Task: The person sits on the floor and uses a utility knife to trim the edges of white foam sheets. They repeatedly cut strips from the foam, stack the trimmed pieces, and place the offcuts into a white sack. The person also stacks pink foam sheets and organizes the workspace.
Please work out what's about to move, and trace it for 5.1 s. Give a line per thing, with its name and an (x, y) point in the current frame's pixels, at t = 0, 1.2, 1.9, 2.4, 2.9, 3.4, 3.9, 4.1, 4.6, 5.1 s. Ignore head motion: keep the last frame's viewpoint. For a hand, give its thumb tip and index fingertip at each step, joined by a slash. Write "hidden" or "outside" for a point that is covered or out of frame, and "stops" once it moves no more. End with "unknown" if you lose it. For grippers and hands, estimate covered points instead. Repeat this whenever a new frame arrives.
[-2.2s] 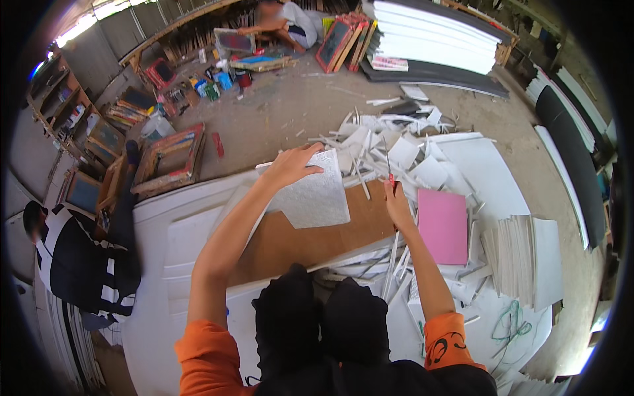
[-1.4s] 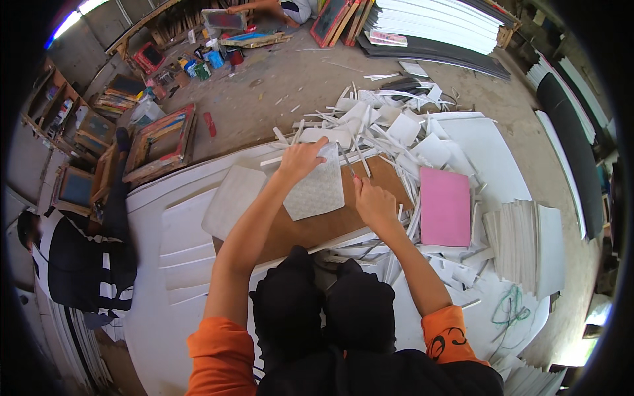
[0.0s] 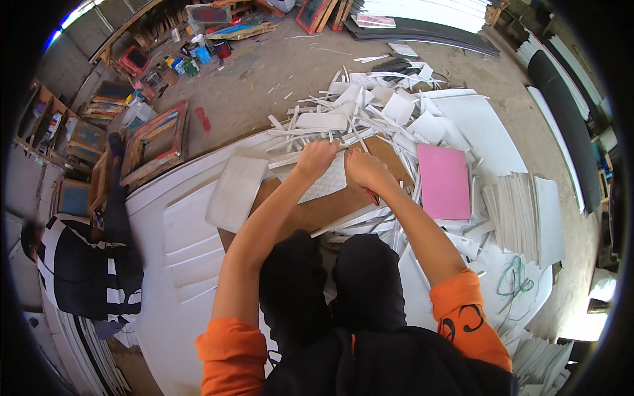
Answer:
red utility knife: (363, 181) (363, 181) (360, 186) (366, 190) (351, 185) (357, 183) (351, 190) (356, 197) (348, 195) (358, 212)
white textured foam sheet: (319, 176) (318, 177) (315, 178) (314, 178) (309, 170) (309, 171) (302, 167) stops
left hand: (333, 156)/(330, 149) (347, 148)/(340, 137) (347, 149)/(341, 140) (339, 153)/(334, 143) (339, 151)/(335, 141) (336, 148)/(331, 142) (336, 149)/(329, 144) (337, 149)/(330, 145) (338, 152)/(332, 146) (333, 144)/(328, 136)
right hand: (355, 159)/(358, 162) (356, 169)/(356, 164) (352, 177)/(354, 169) (360, 186)/(361, 183) (345, 176)/(349, 174) (352, 179)/(356, 177) (343, 179)/(347, 181) (348, 183)/(353, 191) (344, 199)/(350, 198) (355, 219)/(361, 217)

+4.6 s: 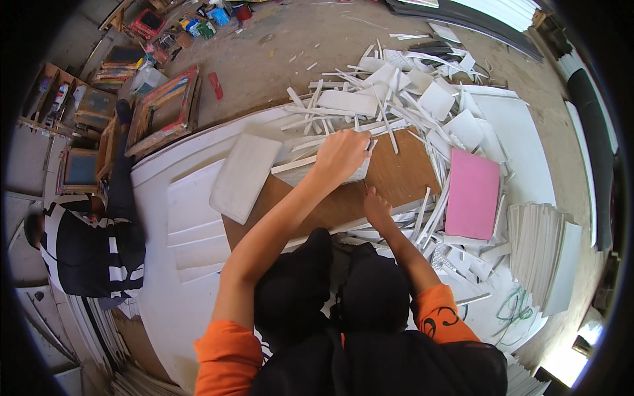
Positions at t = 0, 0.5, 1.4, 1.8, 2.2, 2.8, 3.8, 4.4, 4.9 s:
red utility knife: (369, 194) (377, 215) (391, 195) stops
white textured foam sheet: (323, 168) (325, 168) (365, 168) (569, 288) (578, 285) (577, 274) hidden hidden hidden
white textured foam sheet: (246, 176) (246, 176) (246, 176) (246, 176) (246, 176) (246, 176) (245, 179) (260, 144) (341, 141)
left hand: (366, 155)/(361, 145) (362, 142)/(357, 131) (290, 118)/(309, 128) (595, 229)/(587, 222) (577, 270)/(571, 227) (560, 260)/(565, 221) (238, 213)/(224, 215) (230, 179)/(213, 168) (304, 146)/(293, 132)
right hand: (365, 196)/(371, 195) (373, 220)/(380, 218) (444, 165)/(421, 164) (551, 326)/(570, 305) (559, 313)/(570, 315) (571, 288)/(579, 289) (289, 166)/(292, 156) (354, 120)/(355, 117) (403, 168)/(402, 162)

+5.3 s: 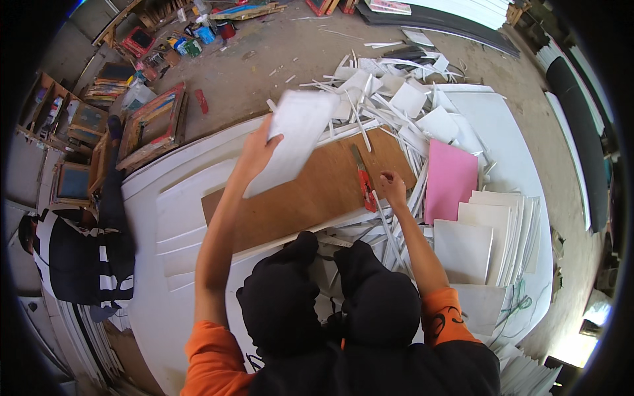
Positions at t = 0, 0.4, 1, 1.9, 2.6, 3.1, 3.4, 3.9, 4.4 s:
red utility knife: (365, 182) (360, 171) (376, 170) (344, 154) (336, 160) (328, 151) (335, 170) (336, 175) (337, 175)
white textured foam sheet: (292, 141) (298, 175) (289, 171) (278, 160) (281, 165) (279, 166) stops
left hand: (279, 137)/(274, 115) (317, 183)/(326, 168) (312, 165)/(311, 147) (314, 142)/(310, 128) (321, 135)/(317, 133) (321, 140)/(316, 136) (321, 145)/(318, 135) (325, 147)/(321, 137) (332, 140)/(324, 134)
right hand: (378, 176)/(382, 171) (360, 186)/(368, 174) (378, 163)/(373, 166) (352, 161)/(355, 167) (341, 168)/(350, 176) (332, 151)/(340, 164) (330, 144)/(338, 161) (332, 150)/(337, 166) (333, 159)/(336, 168)

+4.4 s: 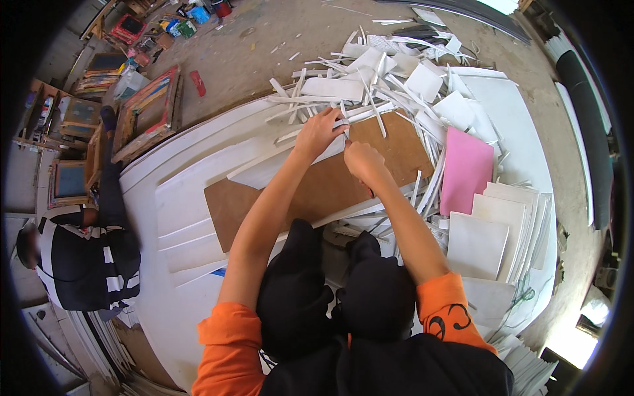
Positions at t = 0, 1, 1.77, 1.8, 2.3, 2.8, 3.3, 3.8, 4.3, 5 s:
red utility knife: (361, 173) (357, 171) (354, 167) (354, 166) (360, 181) (350, 165) (384, 178) (397, 90) (388, 138) (369, 145)
white textured foam sheet: (287, 158) (288, 159) (287, 157) (287, 156) (286, 161) (284, 161) (287, 143) (327, 94) (300, 141) (310, 147)
left hand: (349, 127)/(340, 120) (345, 136)/(337, 126) (346, 134)/(339, 123) (345, 134)/(339, 123) (346, 135)/(338, 126) (345, 131)/(336, 123) (320, 116)/(313, 108) (312, 188)/(320, 162) (308, 90)/(300, 73) (328, 115)/(321, 100)
right hand: (350, 148)/(352, 157) (352, 159)/(353, 161) (343, 149)/(350, 160) (344, 148)/(350, 160) (350, 163)/(354, 170) (347, 162)/(354, 171) (387, 159)/(379, 178) (370, 101)/(383, 97) (376, 138)/(382, 138) (371, 147)/(379, 157)

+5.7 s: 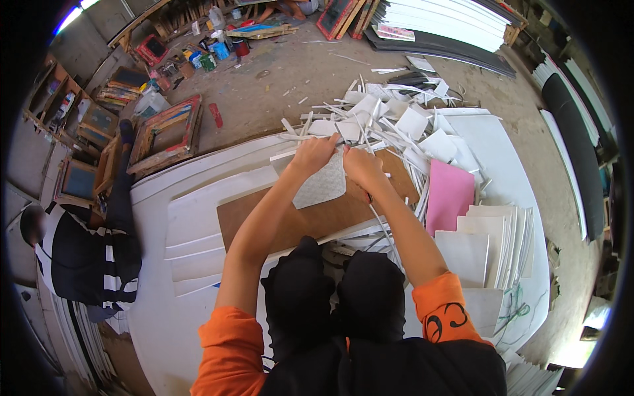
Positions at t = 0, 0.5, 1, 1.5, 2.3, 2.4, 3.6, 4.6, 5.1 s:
red utility knife: (357, 175) (364, 183) (359, 186) (369, 189) (365, 194) (368, 198) (363, 213) (361, 217) (352, 211)
left hand: (336, 151)/(332, 138) (339, 152)/(334, 139) (342, 153)/(337, 141) (348, 147)/(341, 141) (351, 158)/(342, 146) (348, 157)/(340, 145) (351, 162)/(343, 154) stops
right hand: (346, 148)/(351, 162) (355, 163)/(363, 165) (352, 168)/(354, 163) (363, 179)/(365, 180) (357, 177)/(359, 177) (359, 182)/(360, 187) (354, 196)/(358, 195) (354, 203)/(355, 204) (351, 215)/(354, 213)

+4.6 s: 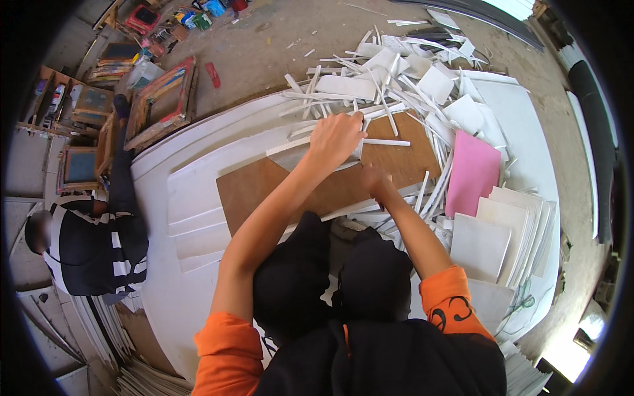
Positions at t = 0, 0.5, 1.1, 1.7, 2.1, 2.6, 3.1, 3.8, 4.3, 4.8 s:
red utility knife: (373, 190) (363, 181) (384, 166) (396, 140) (404, 157) stops
white textured foam sheet: (317, 154) (315, 152) (326, 156) (324, 159) (335, 138) (311, 162) (352, 122) hidden hidden outside
left hand: (365, 134)/(353, 126) (362, 136)/(350, 125) (344, 113)/(327, 107) (262, 141)/(278, 147) (253, 121)/(277, 126) (163, 155)/(145, 141) (306, 135)/(302, 131) unknown
right hand: (366, 174)/(367, 174) (362, 185)/(366, 183) (380, 162)/(386, 163) (398, 157)/(408, 147) (424, 123)/(402, 131) (429, 159)/(424, 103) (398, 117)/(406, 95) unknown

